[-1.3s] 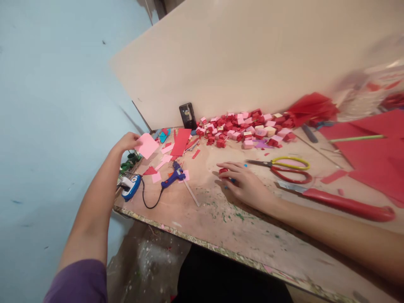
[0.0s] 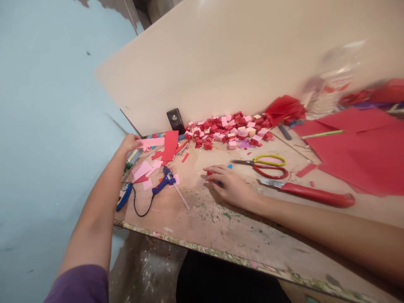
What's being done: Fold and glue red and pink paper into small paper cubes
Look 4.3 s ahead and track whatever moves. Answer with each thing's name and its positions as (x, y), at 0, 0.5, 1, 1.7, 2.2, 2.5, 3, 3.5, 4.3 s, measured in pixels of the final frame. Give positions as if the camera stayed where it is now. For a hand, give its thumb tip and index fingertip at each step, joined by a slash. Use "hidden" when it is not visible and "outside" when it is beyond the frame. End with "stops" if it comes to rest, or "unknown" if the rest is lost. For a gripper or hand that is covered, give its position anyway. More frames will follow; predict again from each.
pink paper strip: (151, 143) (142, 142) (149, 154) (242, 267) (240, 265) (241, 264) (232, 239) (226, 217) (226, 214)
red utility knife: (309, 193) (309, 193) (309, 193) (293, 218) (282, 236) (278, 242) (273, 235) (278, 242) (263, 229)
blue pen: (229, 167) (229, 167) (229, 167) (229, 167) (229, 167) (229, 167) (229, 167) (218, 178) (217, 182)
left hand: (148, 143)/(145, 141) (135, 140)/(129, 145) (152, 155)/(148, 144) outside/(236, 274) (215, 266)/(216, 243) (241, 247)/(239, 211) (228, 224)/(223, 198) (218, 218)/(224, 201) (233, 253)/(227, 204)
right hand: (208, 182)/(203, 182) (207, 190)/(201, 188) (210, 193)/(202, 189) unknown

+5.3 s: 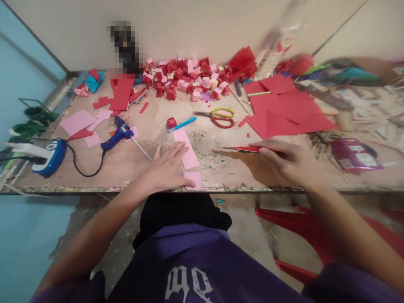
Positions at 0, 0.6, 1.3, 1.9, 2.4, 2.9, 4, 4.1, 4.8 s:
pink paper strip: (187, 150) (186, 152) (186, 152) (184, 149) (191, 154) (182, 123) (192, 127) (194, 125) (194, 128)
red utility knife: (249, 150) (247, 144) (259, 144) stops
small pink paper offcut: (194, 180) (191, 179) (188, 180) (179, 172) (82, 107) hidden hidden hidden hidden
left hand: (193, 181)/(189, 147) (187, 180)/(186, 176) (184, 182)/(182, 178) (171, 169)/(174, 171) (82, 90)/(76, 103) (192, 139)/(188, 95) (176, 134)/(180, 127) (178, 138)/(184, 131) (185, 135)/(180, 136)
right hand: (259, 147)/(251, 146) (253, 162)/(240, 150) unknown

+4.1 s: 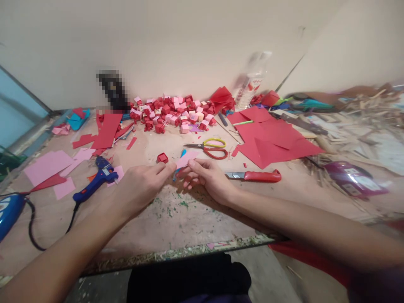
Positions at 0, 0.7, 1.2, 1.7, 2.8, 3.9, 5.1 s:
pink paper strip: (184, 160) (185, 164) (187, 165) (183, 169) (191, 168) (187, 163) (195, 163)
left hand: (167, 177)/(174, 168) (176, 175)/(171, 175) (174, 175)/(173, 173) (182, 178)/(173, 179) (175, 172)/(169, 188) (172, 172)/(165, 182) (178, 174)/(174, 188)
right hand: (185, 159)/(180, 171) (183, 164)/(184, 169) (183, 169)/(178, 159) (186, 162)/(181, 161) (186, 160)/(185, 167) (194, 150)/(193, 159) (181, 168)/(182, 177)

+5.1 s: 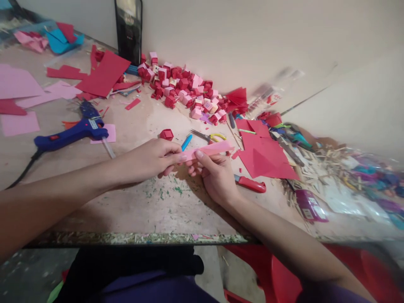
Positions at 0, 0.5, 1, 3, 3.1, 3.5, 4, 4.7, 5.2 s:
pink paper strip: (206, 151) (205, 152) (202, 153) (198, 151) (198, 151) (199, 151) (199, 147) (204, 148) (207, 141)
right hand: (195, 151)/(191, 161) (198, 149)/(197, 164) (204, 145)/(200, 160) unknown

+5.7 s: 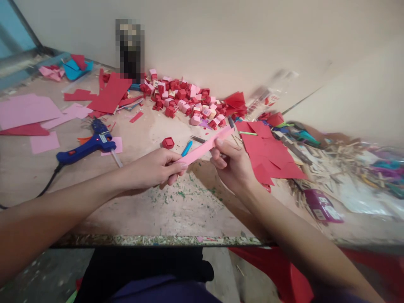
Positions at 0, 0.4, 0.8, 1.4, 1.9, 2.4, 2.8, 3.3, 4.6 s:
pink paper strip: (204, 148) (202, 150) (199, 155) (192, 165) (193, 159) (196, 157) (209, 149) (211, 151) (204, 155)
left hand: (189, 166)/(180, 177) (187, 167)/(179, 178) (196, 173)/(186, 180) (193, 178)/(187, 184) (198, 162)/(191, 177) (195, 161)/(189, 176) (190, 165)/(184, 178) (195, 163)/(193, 151) (190, 171)/(187, 182)
right hand: (212, 139)/(217, 152) (216, 137)/(221, 151) (210, 141)/(213, 156) (207, 144)/(212, 160) (200, 148)/(205, 167) (204, 146)/(207, 164) (231, 130)/(234, 143) (228, 132)/(230, 152) (231, 129)/(228, 136)

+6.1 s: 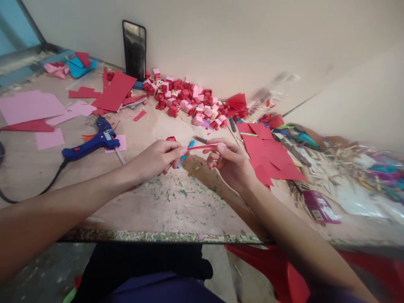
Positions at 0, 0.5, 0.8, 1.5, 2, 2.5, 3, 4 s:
pink paper strip: (201, 147) (198, 150) (190, 151) (197, 142) (198, 143) (196, 141) (198, 147) (196, 144)
left hand: (187, 149)/(178, 165) (185, 149)/(187, 161) (179, 150)/(186, 144) (188, 150)/(189, 145) (184, 143)/(185, 145) (179, 137)/(179, 142) (184, 145)/(186, 147) (179, 140)/(179, 144)
right hand: (216, 144)/(209, 143) (210, 152)/(209, 145) (203, 152)/(203, 149) (207, 145)/(207, 149) (209, 144)/(207, 147) (206, 151)/(204, 144) (204, 151)/(202, 148) (200, 155)/(199, 151)

